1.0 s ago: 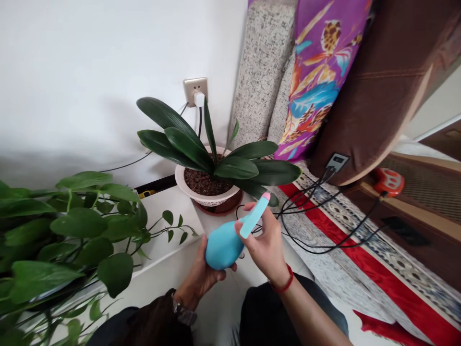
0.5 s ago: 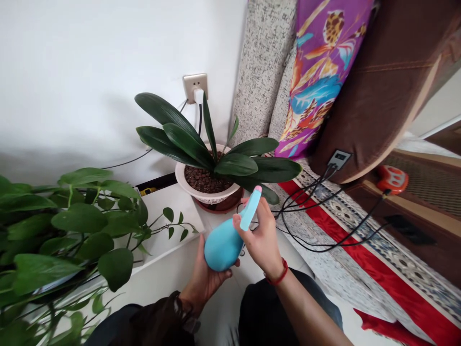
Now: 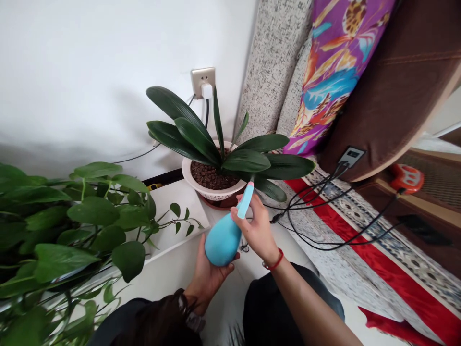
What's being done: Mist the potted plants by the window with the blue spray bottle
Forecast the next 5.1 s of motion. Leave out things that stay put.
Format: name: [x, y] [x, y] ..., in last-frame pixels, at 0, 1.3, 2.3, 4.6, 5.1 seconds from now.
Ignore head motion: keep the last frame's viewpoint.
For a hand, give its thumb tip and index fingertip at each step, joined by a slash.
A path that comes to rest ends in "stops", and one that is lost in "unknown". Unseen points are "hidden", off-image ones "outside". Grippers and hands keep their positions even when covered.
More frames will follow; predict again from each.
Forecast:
blue spray bottle: [226, 235] [208, 233] [203, 235] hidden [200, 218]
left hand: [209, 232]/[229, 236] [192, 237]/[207, 232] [190, 232]/[204, 225] [212, 243]/[216, 242] [212, 247]/[216, 247]
right hand: [232, 208]/[236, 205] [207, 207]/[208, 199] [194, 227]/[194, 203] unknown

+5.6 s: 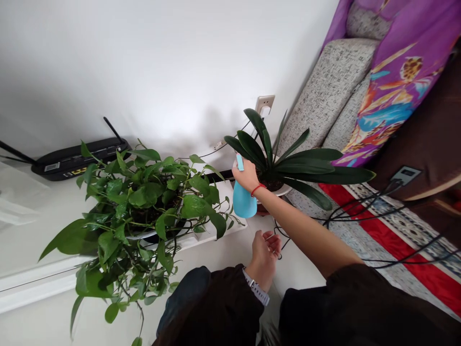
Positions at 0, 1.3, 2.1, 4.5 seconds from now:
blue spray bottle: [244, 195] [275, 217] [285, 216] hidden
left hand: [261, 232]/[270, 234] [290, 259]/[296, 261] [297, 268]/[301, 270] [303, 269]/[307, 264]
right hand: [237, 169]/[237, 171] [268, 192]/[266, 193] [279, 193]/[277, 194] unknown

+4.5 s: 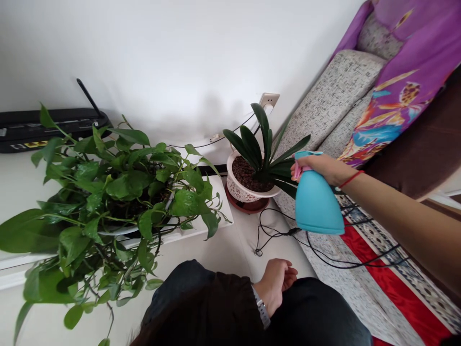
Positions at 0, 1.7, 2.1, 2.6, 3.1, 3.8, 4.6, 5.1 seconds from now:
blue spray bottle: hidden [323, 173] [317, 172] [308, 188] [297, 206] [284, 228] [291, 236] [287, 231]
left hand: [286, 270]/[290, 265] [285, 268]/[290, 264] [285, 268]/[290, 264] [284, 269]/[290, 265] [284, 270]/[289, 268] [305, 324]/[306, 322] unknown

